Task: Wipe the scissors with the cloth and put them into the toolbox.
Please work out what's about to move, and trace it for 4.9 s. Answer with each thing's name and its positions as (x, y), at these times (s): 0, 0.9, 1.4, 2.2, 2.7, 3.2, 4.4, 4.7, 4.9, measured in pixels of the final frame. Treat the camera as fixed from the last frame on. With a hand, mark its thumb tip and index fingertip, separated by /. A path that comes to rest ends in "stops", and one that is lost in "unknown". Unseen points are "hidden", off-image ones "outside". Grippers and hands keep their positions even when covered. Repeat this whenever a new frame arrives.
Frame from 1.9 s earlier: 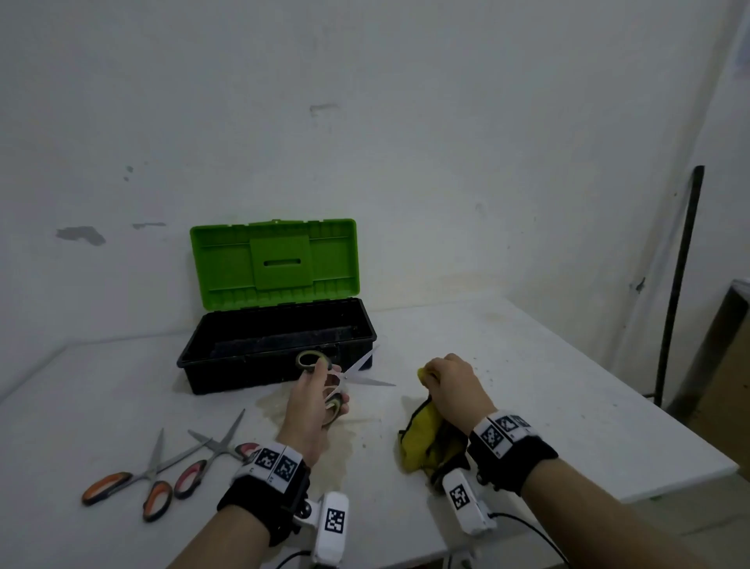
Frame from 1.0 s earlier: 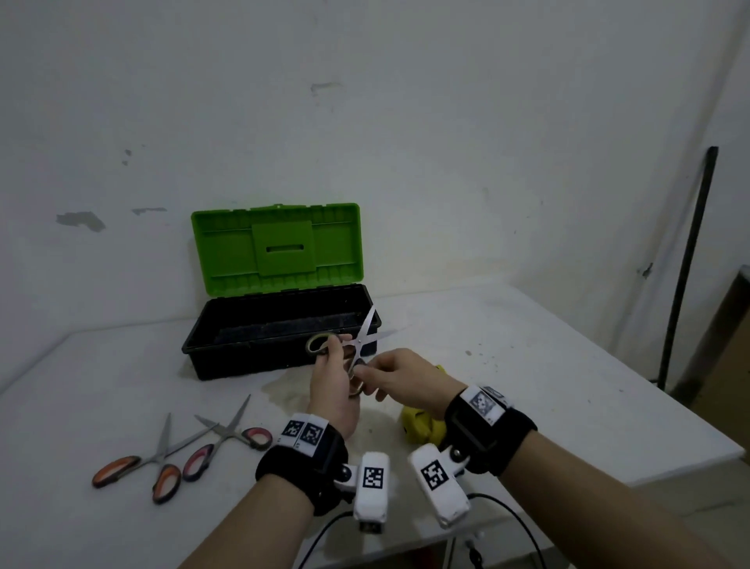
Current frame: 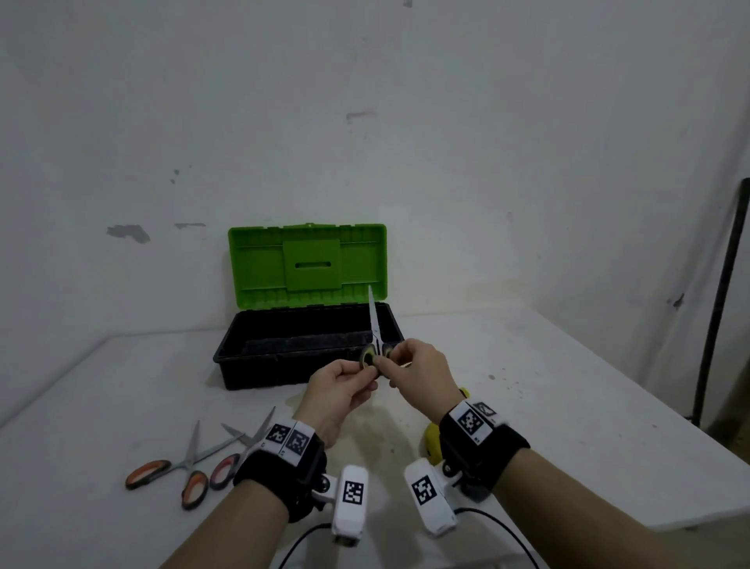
olive-handled scissors: (376, 340) (339, 320) hidden hidden hidden hidden hidden hidden hidden
yellow cloth with dark trim: (432, 441) (432, 441) (432, 441) (432, 441) (432, 441) (446, 446) (430, 444) (426, 452) (426, 455)
red-and-grey-handled scissors: (246, 445) (246, 445) (246, 445) (246, 445) (246, 445) (258, 444) (371, 410) (383, 407) (384, 407)
left hand: (371, 372)/(369, 370) (223, 332)/(221, 330) (223, 347)/(229, 340) (230, 354)/(228, 350) (259, 434)/(238, 454) (244, 451)/(232, 452) (375, 414)/(366, 430) (389, 411)/(383, 426) (393, 413)/(383, 430)
right hand: (376, 357)/(391, 364) (334, 326)/(353, 330) (336, 354)/(347, 352) (336, 342)/(346, 342) (427, 391)/(422, 388) (421, 438)/(444, 438) (411, 397)/(402, 383) (395, 407)/(386, 396) (396, 405)/(390, 401)

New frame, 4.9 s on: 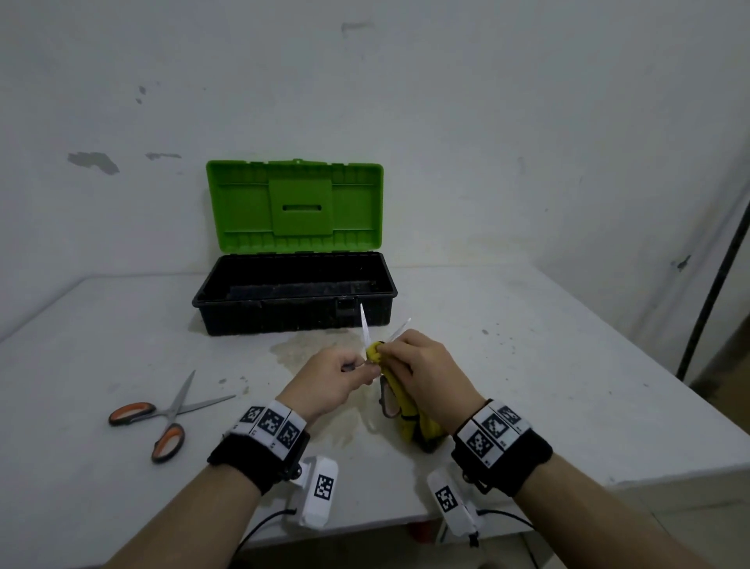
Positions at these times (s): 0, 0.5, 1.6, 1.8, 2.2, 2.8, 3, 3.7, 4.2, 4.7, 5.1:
yellow cloth with dark trim: (411, 407) (430, 413) (439, 399) (441, 386) (453, 385) (455, 393) (452, 390) (447, 394) (427, 403) (415, 406) (412, 421)
red-and-grey-handled scissors: (370, 358) (378, 358) (381, 363) (380, 365) (377, 369) (373, 368) (373, 365) (364, 342) (358, 352) (358, 354) (364, 352)
left hand: (379, 364)/(368, 380) (386, 361)/(374, 377) (388, 369)/(377, 386) (386, 368)/(377, 385) (383, 375)/(369, 391) (378, 373)/(367, 386) (364, 377)/(361, 376) (353, 336)/(349, 338) (356, 332)/(361, 334) (357, 337)/(362, 340) (365, 340)/(371, 358)
right hand: (383, 356)/(377, 351) (386, 351)/(380, 350) (414, 336)/(406, 333) (413, 331)/(408, 330) (436, 317)/(433, 322) (442, 324)/(436, 325) (443, 318)/(434, 319) (424, 327)/(422, 326) (386, 330)/(379, 319) (389, 345)/(374, 333) (375, 354)/(369, 348)

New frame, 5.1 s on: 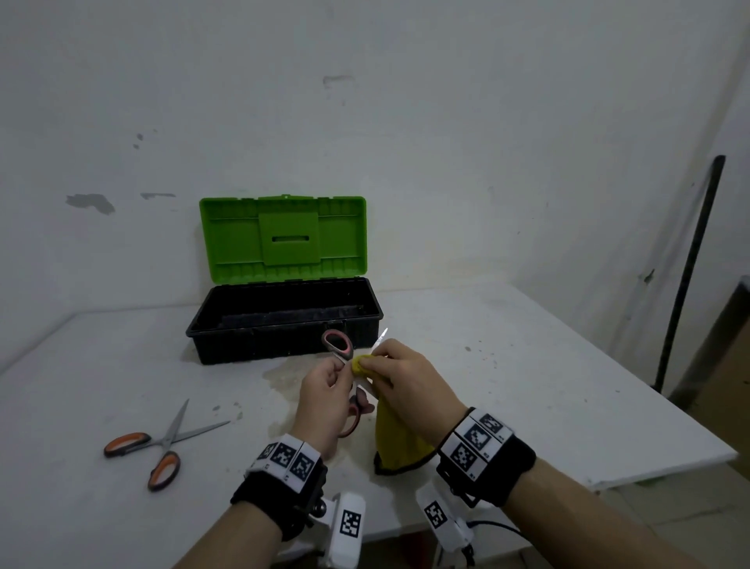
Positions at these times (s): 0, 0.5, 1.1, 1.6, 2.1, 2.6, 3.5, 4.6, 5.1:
yellow cloth with dark trim: (398, 432) (412, 414) (408, 416) (410, 421) (401, 404) (409, 401) (419, 406) (395, 441) (389, 454)
red-and-grey-handled scissors: (353, 372) (356, 373) (346, 372) (337, 368) (353, 378) (358, 376) (360, 384) (350, 389) (349, 390)
left hand: (353, 360)/(359, 376) (352, 361)/(358, 372) (347, 361)/(348, 369) (333, 357)/(341, 365) (355, 365)/(362, 381) (355, 365)/(362, 380) (359, 370)/(366, 384) (326, 352)/(347, 364) (326, 351)/(346, 361)
right hand: (362, 372)/(358, 367) (386, 346)/(380, 344) (384, 346)/(376, 342) (390, 355)/(378, 348) (390, 342)/(380, 346) (405, 333)/(398, 336) (404, 334)/(400, 339) (368, 382)/(354, 376) (357, 399)/(350, 394)

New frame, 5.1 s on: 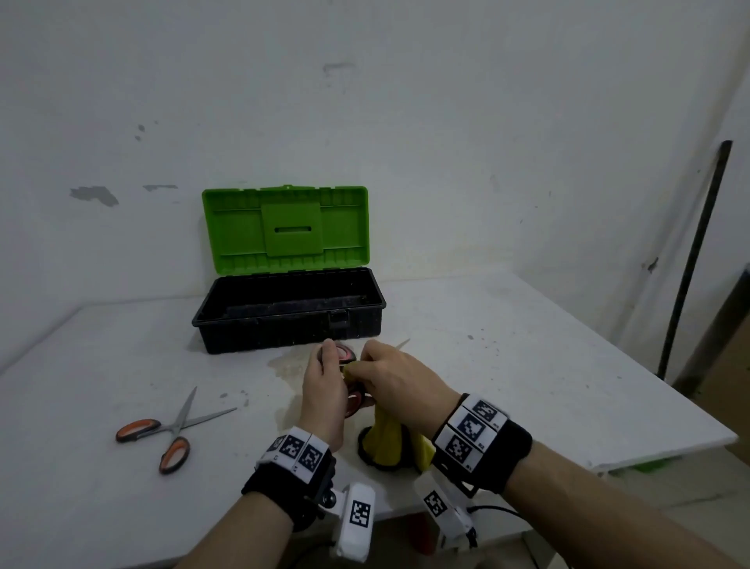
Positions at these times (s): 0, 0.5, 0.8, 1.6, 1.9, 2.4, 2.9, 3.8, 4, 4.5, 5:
yellow cloth with dark trim: (393, 438) (394, 433) (400, 428) (400, 443) (402, 437) (409, 429) (408, 427) (415, 409) (424, 409) (427, 423) (430, 420)
red-and-grey-handled scissors: (353, 377) (350, 378) (350, 375) (358, 379) (358, 376) (363, 371) (365, 363) (362, 363) (360, 361) (375, 370) (379, 374)
left hand: (330, 339)/(350, 349) (326, 341)/(345, 355) (318, 339)/(336, 353) (340, 344)/(360, 349) (335, 344)/(353, 349) (327, 343)/(350, 354) (359, 354)/(358, 361) (356, 358)/(360, 359) (356, 361)/(357, 364) (379, 373)/(372, 374) (381, 376)/(376, 379)
right hand: (361, 385)/(354, 380) (368, 375)/(357, 375) (379, 361)/(366, 362) (371, 390)/(356, 389) (375, 380)/(359, 379) (394, 362)/(387, 360) (392, 360)/(379, 360) (407, 345)/(400, 349) (404, 340)/(403, 347) (378, 363)/(381, 359) (400, 350)/(398, 354)

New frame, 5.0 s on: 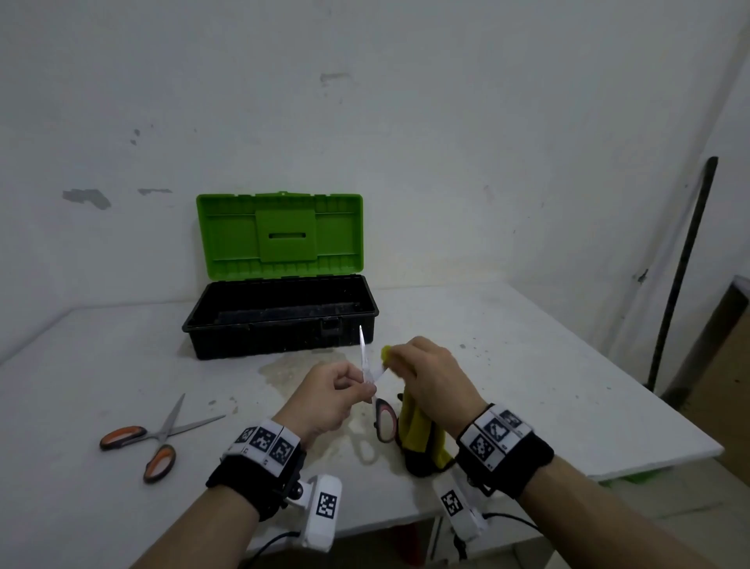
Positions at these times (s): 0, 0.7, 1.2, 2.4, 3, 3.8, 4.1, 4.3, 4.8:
yellow cloth with dark trim: (420, 429) (415, 438) (420, 430) (419, 436) (421, 432) (414, 428) (406, 430) (403, 424) (410, 411)
red-and-grey-handled scissors: (369, 382) (367, 381) (371, 386) (368, 380) (368, 388) (355, 371) (355, 372) (358, 373) (359, 377)
left hand: (372, 384)/(366, 387) (367, 380)/(362, 385) (373, 388)/(366, 389) (372, 386)/(366, 390) (361, 395)/(365, 384) (347, 348)/(355, 356) (355, 355)/(366, 368) (355, 361)/(365, 374) (355, 365)/(359, 376)
right hand: (390, 358)/(389, 362) (375, 380)/(371, 376) (393, 370)/(382, 369) (381, 374)/(374, 375) (386, 363)/(381, 370) (384, 355)/(377, 355) (372, 359)/(367, 360) (380, 357)/(376, 361) (395, 346)/(391, 352)

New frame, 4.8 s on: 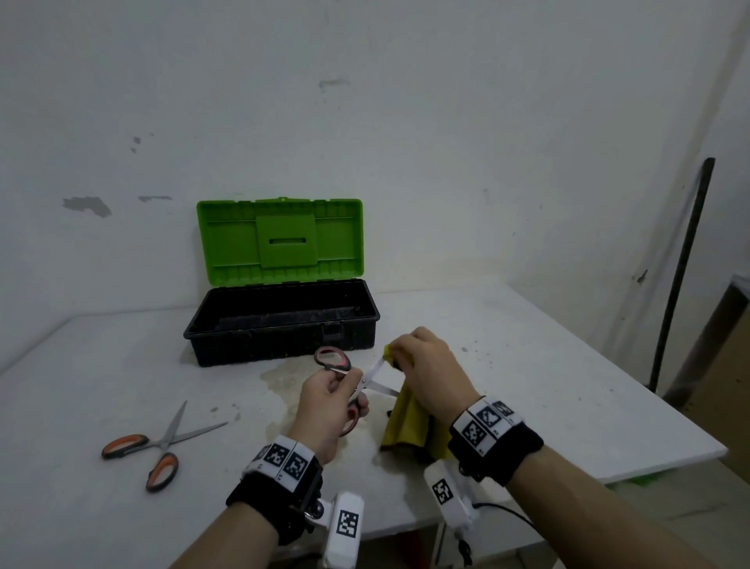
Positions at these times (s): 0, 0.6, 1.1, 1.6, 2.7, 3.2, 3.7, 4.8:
yellow cloth with dark trim: (412, 417) (418, 421) (420, 426) (420, 430) (405, 451) (406, 449) (400, 448) (420, 445)
red-and-grey-handled scissors: (361, 382) (363, 383) (362, 383) (361, 384) (355, 393) (353, 394) (353, 391) (355, 398)
right hand: (397, 351)/(393, 357) (391, 356)/(383, 363) (384, 362)/(378, 367) (379, 373)/(376, 376) (377, 386)/(367, 389) (364, 378)/(355, 383) (363, 388)/(353, 394) (377, 396)/(367, 398)

